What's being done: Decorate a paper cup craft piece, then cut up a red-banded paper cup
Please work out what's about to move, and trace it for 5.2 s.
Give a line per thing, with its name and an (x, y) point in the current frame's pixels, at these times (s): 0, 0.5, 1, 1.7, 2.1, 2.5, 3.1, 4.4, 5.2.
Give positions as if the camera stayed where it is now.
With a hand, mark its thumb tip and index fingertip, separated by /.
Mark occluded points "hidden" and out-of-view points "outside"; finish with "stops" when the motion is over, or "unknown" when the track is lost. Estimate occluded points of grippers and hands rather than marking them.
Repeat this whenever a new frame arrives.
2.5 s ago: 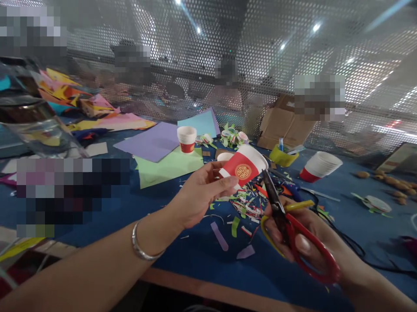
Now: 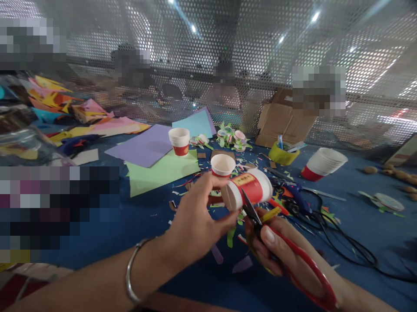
red-banded paper cup: (248, 189) (248, 188) (250, 193) (254, 190) (256, 194) (258, 197) (259, 202) (262, 203) (260, 198)
scissors with red and yellow handles: (267, 232) (266, 227) (267, 231) (269, 236) (269, 238) (273, 245) (275, 248) stops
left hand: (239, 206)/(226, 184) (245, 210)/(229, 192) (241, 214)/(236, 198) (241, 192)/(229, 189) (247, 206)/(231, 197) (249, 215)/(236, 197) (244, 222)/(245, 214) (253, 214)/(234, 204) (244, 221)/(242, 205)
right hand: (262, 229)/(252, 237) (254, 229)/(244, 231) (247, 236)/(255, 258) (243, 229)/(253, 242) (244, 234)/(254, 243) (246, 236)/(260, 253) (246, 242)/(263, 269) (249, 235)/(262, 257) (250, 239)/(268, 268)

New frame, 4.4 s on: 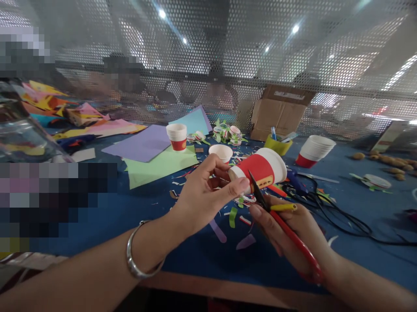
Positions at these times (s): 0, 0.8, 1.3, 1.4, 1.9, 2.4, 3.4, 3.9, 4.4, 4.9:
left hand: (250, 180)/(232, 177) (243, 192)/(240, 176) (250, 192)/(238, 172) (250, 181)/(233, 165) (253, 190)/(236, 179) (247, 197)/(241, 179) (252, 187)/(235, 178) (253, 192)/(236, 179) (246, 196)/(241, 183) (248, 197)/(241, 180)
right hand: (249, 204)/(262, 226) (249, 206)/(269, 234) (247, 207)/(270, 238) (247, 206)/(274, 238) (249, 207)/(264, 226) (249, 207)/(264, 228) (247, 212)/(261, 226) (249, 210)/(259, 226) (247, 209)/(259, 226) (246, 212)/(257, 226)

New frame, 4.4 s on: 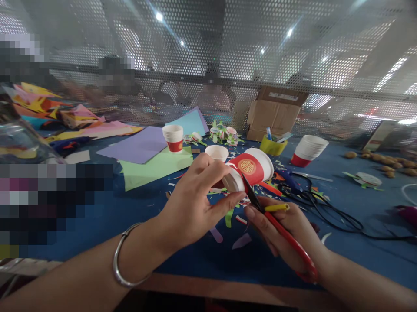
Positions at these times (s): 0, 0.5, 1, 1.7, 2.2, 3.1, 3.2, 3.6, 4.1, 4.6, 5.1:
red-banded paper cup: (250, 168) (249, 169) (248, 168) (250, 169) (247, 168) (249, 164) (250, 164) (251, 187) stops
scissors with red and yellow handles: (268, 215) (268, 215) (268, 215) (267, 212) (267, 211) (269, 210) (270, 210) (271, 209) (281, 195) (281, 193) (268, 199)
shallow white paper cup base: hidden hidden hidden hidden hidden hidden hidden (238, 186) (233, 173) (235, 172) (241, 183)
left hand: (240, 195)/(235, 183) (242, 197)/(235, 180) (236, 194)/(233, 179) (237, 194)/(238, 182) (237, 195)/(240, 183) (238, 200)/(246, 182) (238, 200)/(245, 182) (237, 199)/(244, 182) (227, 174)/(231, 158) (236, 175)/(233, 155) (242, 205)/(236, 168)
right hand: (242, 208)/(254, 226) (240, 211)/(252, 225) (241, 212)/(258, 229) (238, 212)/(254, 225) (239, 210)/(263, 234) (241, 207)/(259, 227) (241, 208)/(262, 229) (244, 205)/(270, 237) (254, 192)/(280, 221) (254, 208)/(259, 194) (245, 208)/(248, 190)

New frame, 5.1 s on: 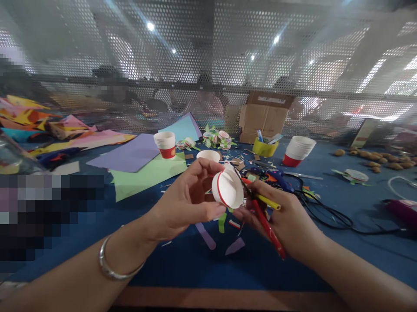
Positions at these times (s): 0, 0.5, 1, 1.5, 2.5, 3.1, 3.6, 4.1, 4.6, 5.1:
scissors with red and yellow handles: (258, 202) (263, 206) (263, 204) (264, 206) (262, 208) (263, 213) (263, 215) (262, 215) (270, 202) (265, 205)
shallow white paper cup base: (228, 189) (232, 199) (229, 193) (229, 197) (229, 204) (230, 214) (228, 217) (230, 220) (226, 206) (235, 208)
left hand: (229, 211)/(223, 173) (231, 225)/(226, 185) (225, 211)/(220, 182) (224, 210)/(223, 185) (219, 208)/(225, 192) (218, 219)/(226, 198) (215, 215)/(223, 199) (215, 221)/(228, 200) (216, 190)/(238, 206) (234, 191)/(247, 208)
right hand: (236, 213)/(239, 194) (251, 201)/(252, 204) (253, 200)/(259, 204) (255, 201)/(263, 209) (261, 204)/(258, 206) (260, 206)/(259, 209) (262, 207)/(260, 213) (263, 207)/(259, 213) (250, 199)/(262, 209) (235, 209)/(247, 212)

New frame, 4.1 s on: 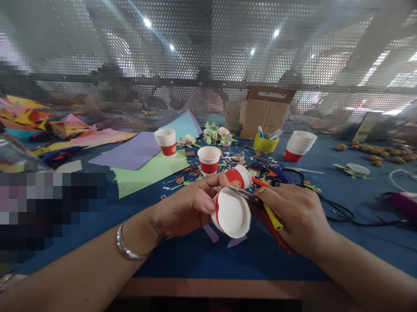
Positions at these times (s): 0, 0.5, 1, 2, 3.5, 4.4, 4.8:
scissors with red and yellow handles: (263, 208) (271, 196) (266, 199) (263, 192) (264, 202) (266, 202) (265, 205)
shallow white paper cup base: (231, 212) (227, 199) (236, 201) (224, 179) (234, 198) (234, 197) (234, 204)
left hand: (217, 213)/(230, 193) (217, 184)/(239, 199) (235, 184)/(248, 201) (235, 200)/(219, 170) (235, 208)/(235, 191) (229, 196)/(248, 187) (228, 200)/(253, 197)
right hand: (264, 201)/(260, 206) (252, 192)/(264, 202) (237, 202)/(248, 205) (238, 217)/(246, 191) (256, 195)/(258, 201) (266, 197)/(259, 200) (268, 202)/(256, 202)

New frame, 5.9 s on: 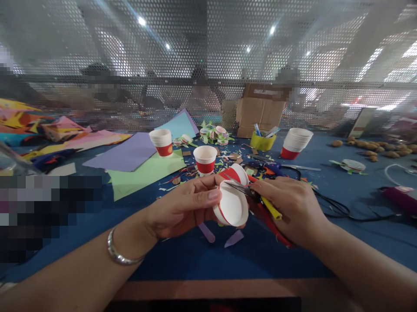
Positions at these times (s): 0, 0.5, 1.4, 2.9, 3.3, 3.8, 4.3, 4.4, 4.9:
shallow white paper cup base: (231, 204) (229, 197) (229, 199) (227, 197) (228, 201) (228, 210) (225, 200) (225, 201) (224, 195)
left hand: (224, 193)/(239, 191) (222, 183)/(239, 190) (229, 217)/(234, 188) (220, 198)/(238, 191) (220, 201)/(239, 195) (220, 209)/(240, 196) (219, 191)/(239, 200) (218, 193)/(238, 198) (216, 188)/(229, 187)

